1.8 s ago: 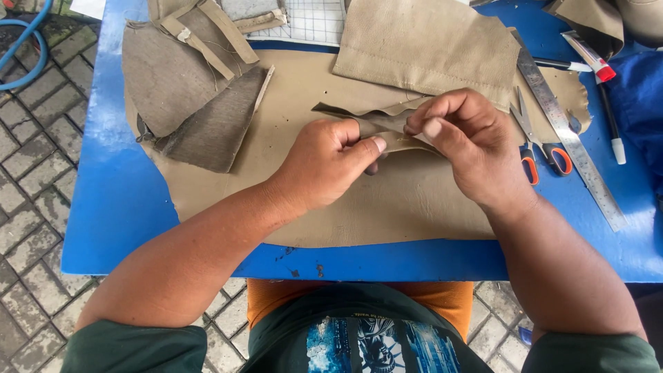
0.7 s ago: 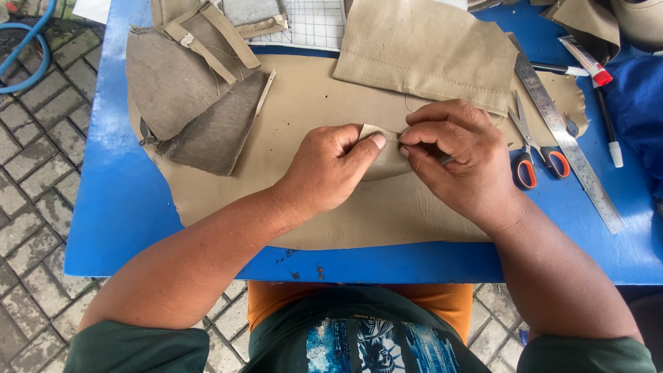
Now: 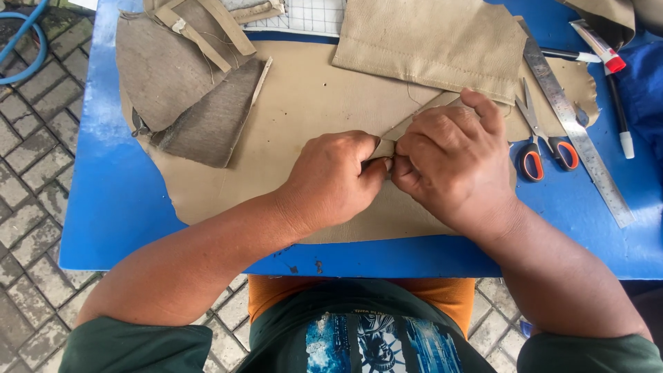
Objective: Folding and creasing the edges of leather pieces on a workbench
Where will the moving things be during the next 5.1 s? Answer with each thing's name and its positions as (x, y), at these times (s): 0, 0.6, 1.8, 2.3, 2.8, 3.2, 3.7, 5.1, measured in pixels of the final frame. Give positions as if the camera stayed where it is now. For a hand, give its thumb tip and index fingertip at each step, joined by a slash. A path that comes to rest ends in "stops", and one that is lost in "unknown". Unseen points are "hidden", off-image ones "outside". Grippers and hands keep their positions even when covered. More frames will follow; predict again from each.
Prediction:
tan rectangular leather piece: (394, 145) (402, 156) (397, 148) (398, 151) (403, 149) (397, 152) (399, 151) (409, 120)
left hand: (381, 163)/(356, 169) (379, 147)/(347, 166) (385, 145)/(350, 166) (378, 136)/(357, 161) (377, 135)/(343, 156) (377, 135)/(348, 156) (382, 143)/(358, 159) (392, 153)/(384, 183)
right hand: (401, 142)/(404, 147) (423, 139)/(419, 138) (399, 146)/(411, 146) (404, 156)/(417, 132) (427, 121)/(427, 126) (411, 137)/(412, 124) (410, 143)/(424, 128) (402, 146)/(409, 151)

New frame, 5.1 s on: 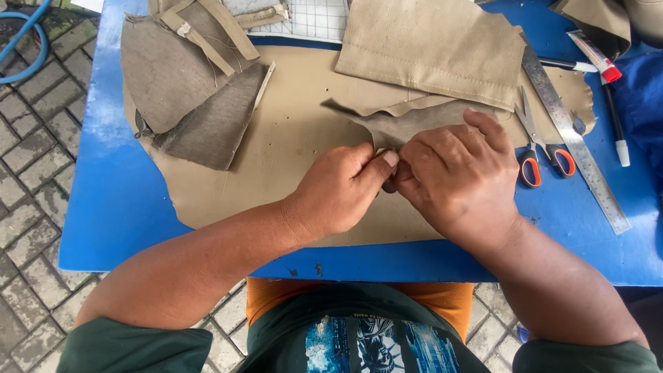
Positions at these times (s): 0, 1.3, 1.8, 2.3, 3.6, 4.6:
tan rectangular leather piece: (409, 124) (390, 160) (405, 154) (419, 160) (419, 189) (414, 172)
left hand: (393, 156)/(384, 185) (340, 80)/(352, 77) (373, 122)/(374, 133) (365, 131)/(375, 127) (373, 143)/(379, 153) (364, 133)/(368, 152)
right hand: (402, 149)/(410, 154) (410, 144)/(414, 160) (454, 176)/(442, 159) (415, 106)/(413, 108) (391, 136)/(401, 146) (418, 111)/(413, 117)

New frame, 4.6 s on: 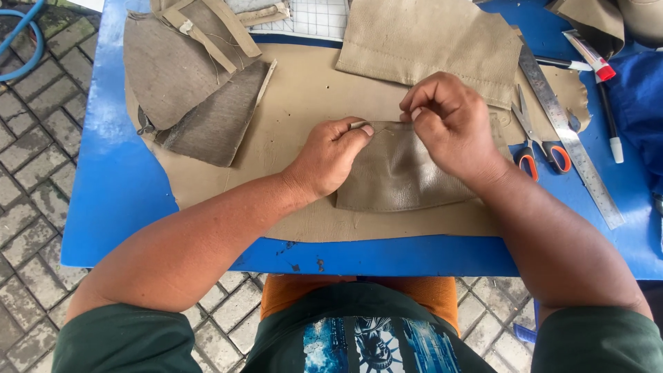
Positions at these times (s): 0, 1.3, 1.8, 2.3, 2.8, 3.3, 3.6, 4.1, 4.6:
tan rectangular leather piece: (414, 168) (414, 174) (413, 179) (415, 186) (408, 167) (405, 182) (408, 183) (402, 170) (401, 171)
left hand: (365, 130)/(369, 148) (388, 149)/(382, 147) (383, 147)/(380, 146) (383, 145)/(381, 148) (377, 140)/(379, 143) (376, 150)/(374, 160) (376, 146)/(377, 146) (379, 139)/(366, 147) (375, 139)/(378, 146)
right hand: (419, 108)/(414, 114) (393, 120)/(396, 113) (396, 131)/(396, 131) (391, 129)/(397, 135) (405, 113)/(410, 102) (393, 137)/(394, 124) (391, 130)/(394, 125) (407, 123)/(413, 93) (400, 122)/(410, 95)

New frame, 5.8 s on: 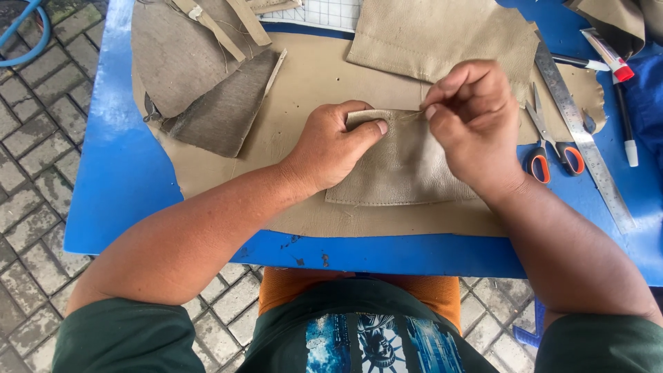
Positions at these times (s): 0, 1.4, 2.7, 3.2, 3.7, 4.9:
tan rectangular leather piece: (412, 161) (424, 143) (427, 167) (419, 171) (417, 187) (417, 189)
left hand: (383, 126)/(371, 141) (384, 130)/(379, 145) (374, 116)/(380, 123) (385, 134)/(388, 137) (387, 150)/(374, 157) (392, 144)/(380, 151)
right hand: (432, 105)/(447, 89) (396, 142)/(400, 142) (439, 154)/(430, 133) (412, 116)/(403, 117) (395, 127)/(398, 131) (400, 128)/(401, 126)

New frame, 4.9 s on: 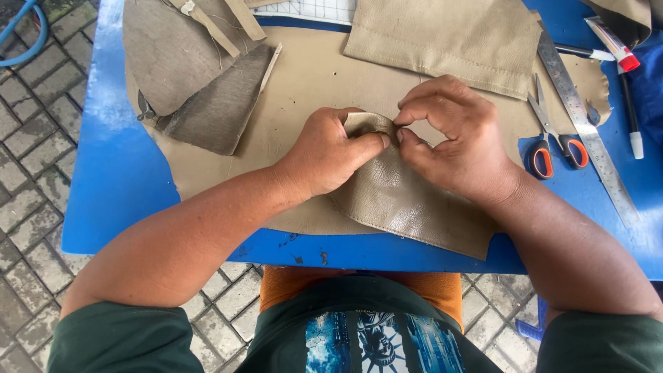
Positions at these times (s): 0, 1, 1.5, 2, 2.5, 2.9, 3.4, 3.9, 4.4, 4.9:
tan rectangular leather piece: (416, 186) (415, 182) (417, 182) (416, 181) (416, 181) (420, 173) (418, 174) (421, 175) (420, 186) (418, 178)
left hand: (391, 140)/(378, 148) (389, 136)/(379, 145) (384, 137)/(386, 141) (385, 136)/(381, 143) (369, 136)/(356, 146) (369, 132)/(358, 144) (391, 136)/(396, 138) (392, 136)/(389, 139) (388, 143)/(378, 150) (391, 135)/(390, 136)
right hand: (399, 124)/(400, 121) (399, 123)/(402, 128) (402, 119)/(401, 122) (401, 122)/(399, 123) (392, 140)/(397, 124) (423, 106)/(419, 108) (416, 141)/(414, 142) (408, 123)/(404, 122) (406, 131)/(406, 133) (402, 118)/(402, 121)

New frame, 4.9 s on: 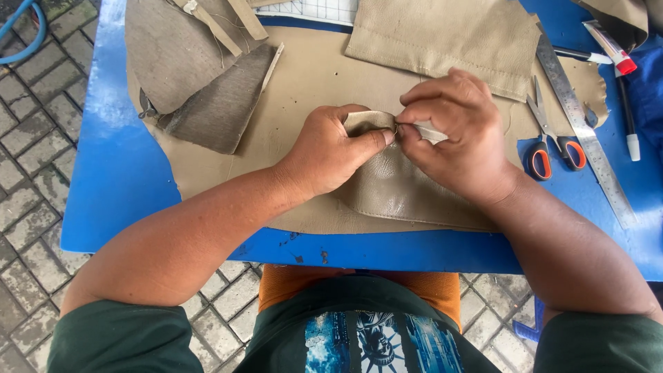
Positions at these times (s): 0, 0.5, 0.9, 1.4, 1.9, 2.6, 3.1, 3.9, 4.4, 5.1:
tan rectangular leather piece: (418, 178) (419, 174) (419, 170) (420, 166) (419, 174) (419, 171) (419, 166) (420, 162) (415, 175) (406, 164)
left hand: (392, 135)/(391, 136) (389, 133)/(392, 132) (390, 132)/(389, 136) (383, 129)/(392, 129) (391, 135)/(372, 151) (384, 133)/(384, 141) (383, 132)/(388, 136) (385, 125)/(393, 119) (395, 155)/(380, 122) (382, 141)/(381, 123)
right hand: (402, 118)/(403, 121) (408, 124)/(406, 114) (438, 104)/(436, 110) (432, 107)/(432, 110) (430, 129)/(424, 129) (402, 121)/(404, 122) (419, 121)/(415, 113) (423, 136)/(423, 111) (398, 130)/(406, 121) (410, 114)/(419, 110)

